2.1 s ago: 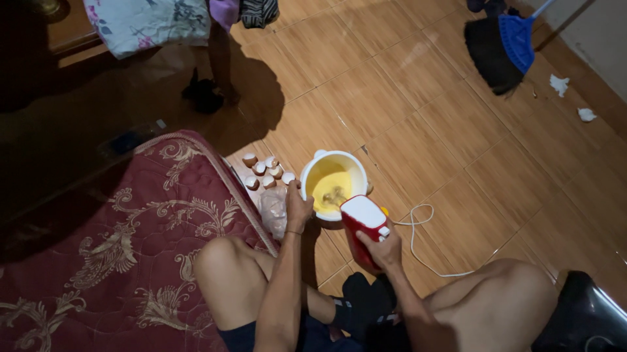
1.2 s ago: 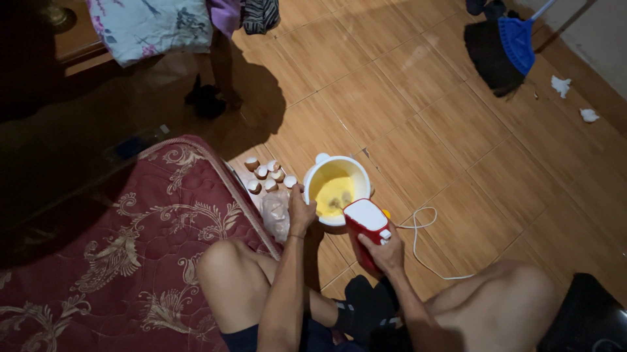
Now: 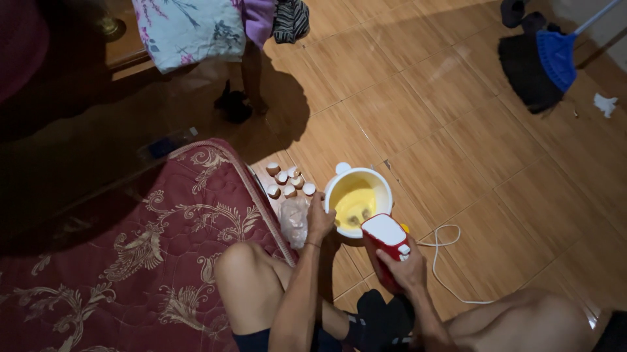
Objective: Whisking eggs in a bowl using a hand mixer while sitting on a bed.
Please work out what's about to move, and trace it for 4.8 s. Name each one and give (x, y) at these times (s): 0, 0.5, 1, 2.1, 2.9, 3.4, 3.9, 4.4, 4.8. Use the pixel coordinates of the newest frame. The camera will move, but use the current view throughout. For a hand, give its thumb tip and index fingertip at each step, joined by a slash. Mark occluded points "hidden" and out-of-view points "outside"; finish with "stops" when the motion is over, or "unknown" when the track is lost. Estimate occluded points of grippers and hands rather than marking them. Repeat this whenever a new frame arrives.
red and white hand mixer: (385, 246) (386, 245) (384, 246) (390, 246) (391, 244) (392, 241) (394, 238) (396, 240) (392, 245)
right hand: (379, 252)/(400, 232) (379, 250)/(401, 233) (378, 250)/(401, 232) (383, 251)/(404, 234) (383, 248)/(404, 233) (384, 244)/(404, 230) (386, 240)/(407, 228) (389, 242)/(408, 230) (385, 249)/(406, 234)

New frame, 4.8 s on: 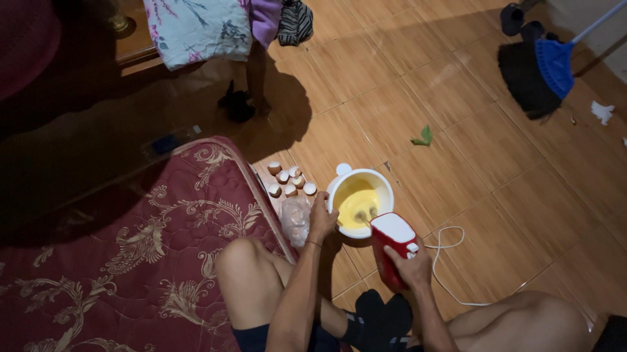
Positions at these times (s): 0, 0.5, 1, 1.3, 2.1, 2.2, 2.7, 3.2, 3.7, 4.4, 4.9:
red and white hand mixer: (394, 244) (389, 247) (385, 249) (384, 249) (378, 244) (378, 243) (377, 243) (378, 242) (381, 247) (386, 247) (386, 246)
right hand: (386, 248)/(407, 233) (381, 252)/(403, 235) (378, 254)/(400, 236) (377, 255)/(398, 235) (370, 252)/(387, 230) (370, 252)/(388, 229) (370, 253)/(389, 227) (369, 251)/(389, 226) (373, 255)/(394, 232) (378, 252)/(400, 232) (379, 251)/(400, 232)

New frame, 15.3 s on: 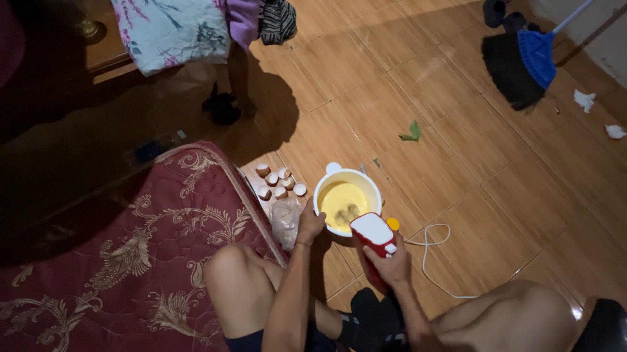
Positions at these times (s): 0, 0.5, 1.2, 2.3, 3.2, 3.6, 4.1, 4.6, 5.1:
red and white hand mixer: (374, 244) (382, 231) (369, 213) (383, 238) (361, 206) (372, 222) (380, 228) (373, 226) (373, 242)
right hand: (366, 248)/(386, 231) (373, 229)/(396, 212) (356, 213)/(376, 194) (371, 239)/(390, 218) (348, 203)/(375, 186) (360, 221)/(386, 201) (367, 224)/(394, 206) (362, 224)/(388, 207) (365, 247)/(388, 231)

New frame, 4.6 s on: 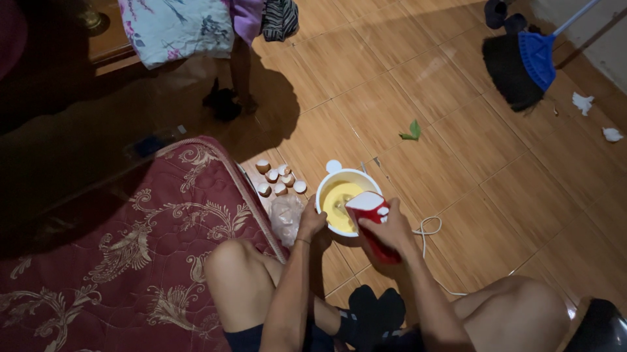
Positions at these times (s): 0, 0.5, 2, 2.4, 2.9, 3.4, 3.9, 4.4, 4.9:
red and white hand mixer: (372, 223) (372, 239) stops
left hand: (324, 212)/(322, 192) (322, 209)/(319, 191) (318, 203)/(310, 180) stops
right hand: (361, 221)/(387, 204) (364, 244)/(387, 228) (363, 252)/(386, 234) stops

